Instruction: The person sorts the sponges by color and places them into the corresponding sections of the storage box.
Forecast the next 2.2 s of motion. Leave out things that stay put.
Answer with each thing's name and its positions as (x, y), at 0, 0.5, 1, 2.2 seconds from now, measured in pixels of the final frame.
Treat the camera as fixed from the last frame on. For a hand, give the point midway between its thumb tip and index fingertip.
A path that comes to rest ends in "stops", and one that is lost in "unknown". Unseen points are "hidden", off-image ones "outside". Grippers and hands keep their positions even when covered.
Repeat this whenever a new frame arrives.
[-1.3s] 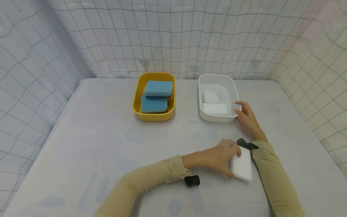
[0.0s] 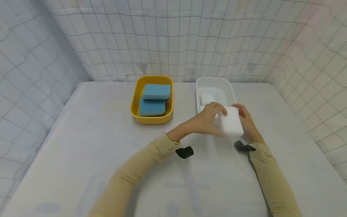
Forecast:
white rectangular sponge: (231, 121) (223, 108) (221, 101) (222, 99)
left hand: (219, 124) (213, 111) (211, 105) (211, 100)

